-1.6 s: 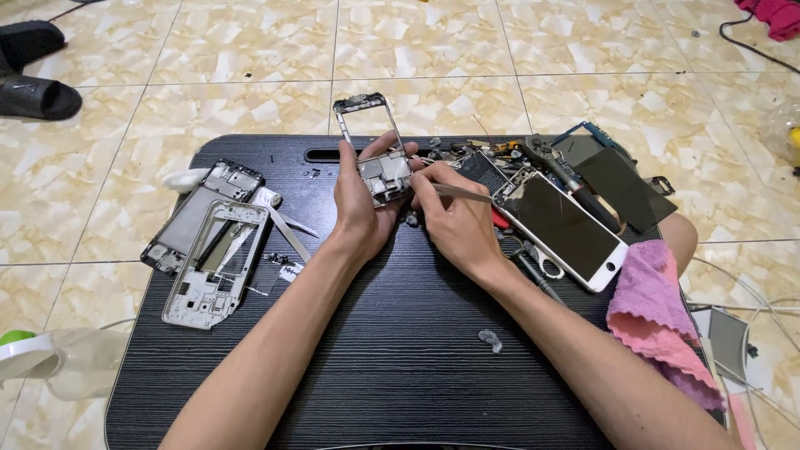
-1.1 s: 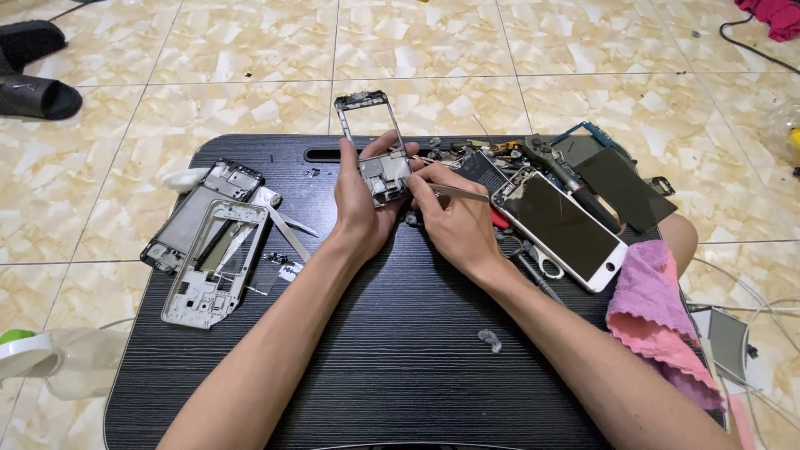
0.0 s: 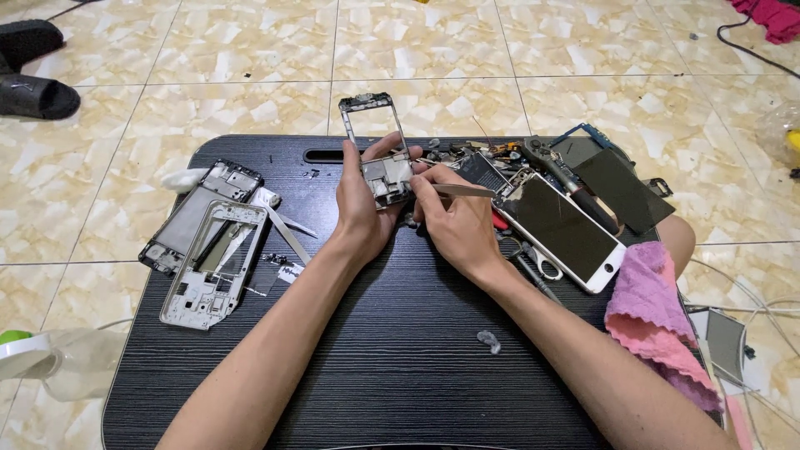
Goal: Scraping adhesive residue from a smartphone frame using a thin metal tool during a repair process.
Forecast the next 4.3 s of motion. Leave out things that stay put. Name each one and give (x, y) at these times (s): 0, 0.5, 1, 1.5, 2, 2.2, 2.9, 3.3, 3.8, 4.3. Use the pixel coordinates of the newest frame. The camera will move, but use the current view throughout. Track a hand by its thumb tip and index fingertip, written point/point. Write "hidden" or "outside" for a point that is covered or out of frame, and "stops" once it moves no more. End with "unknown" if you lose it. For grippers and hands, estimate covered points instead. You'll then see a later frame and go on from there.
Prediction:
right hand: (413, 178)/(407, 194) (412, 179)/(404, 194) (410, 179)/(407, 197) (411, 192)/(409, 182) (414, 182)/(409, 183) (425, 169)/(422, 175) (417, 177)/(419, 170) (421, 170)/(429, 167) stops

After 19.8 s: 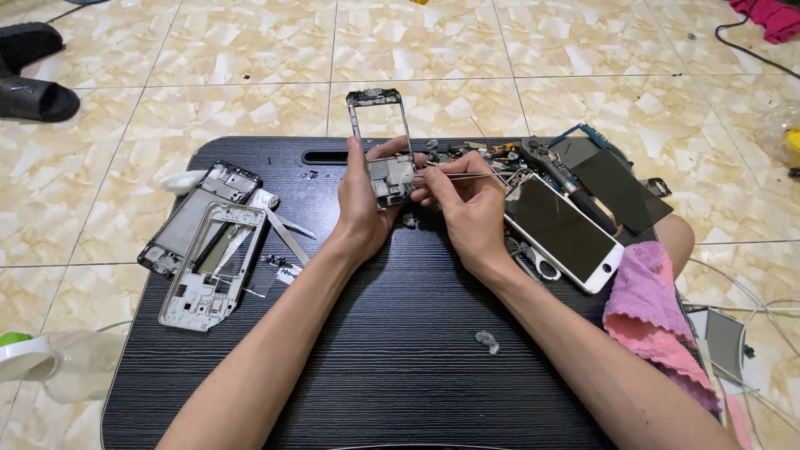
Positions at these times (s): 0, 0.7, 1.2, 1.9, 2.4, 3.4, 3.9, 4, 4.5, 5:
metal tweezers: (450, 176) (450, 176) (449, 178) (448, 178) (448, 179) (452, 177) (458, 171) (465, 172) (465, 183) (466, 183)
left hand: (345, 139)/(404, 137) (345, 139)/(404, 138) (342, 139)/(402, 137) (342, 139)/(402, 138) (342, 139)/(402, 139) (341, 139)/(402, 138) (339, 136)/(398, 135) (337, 134)/(396, 132) stops

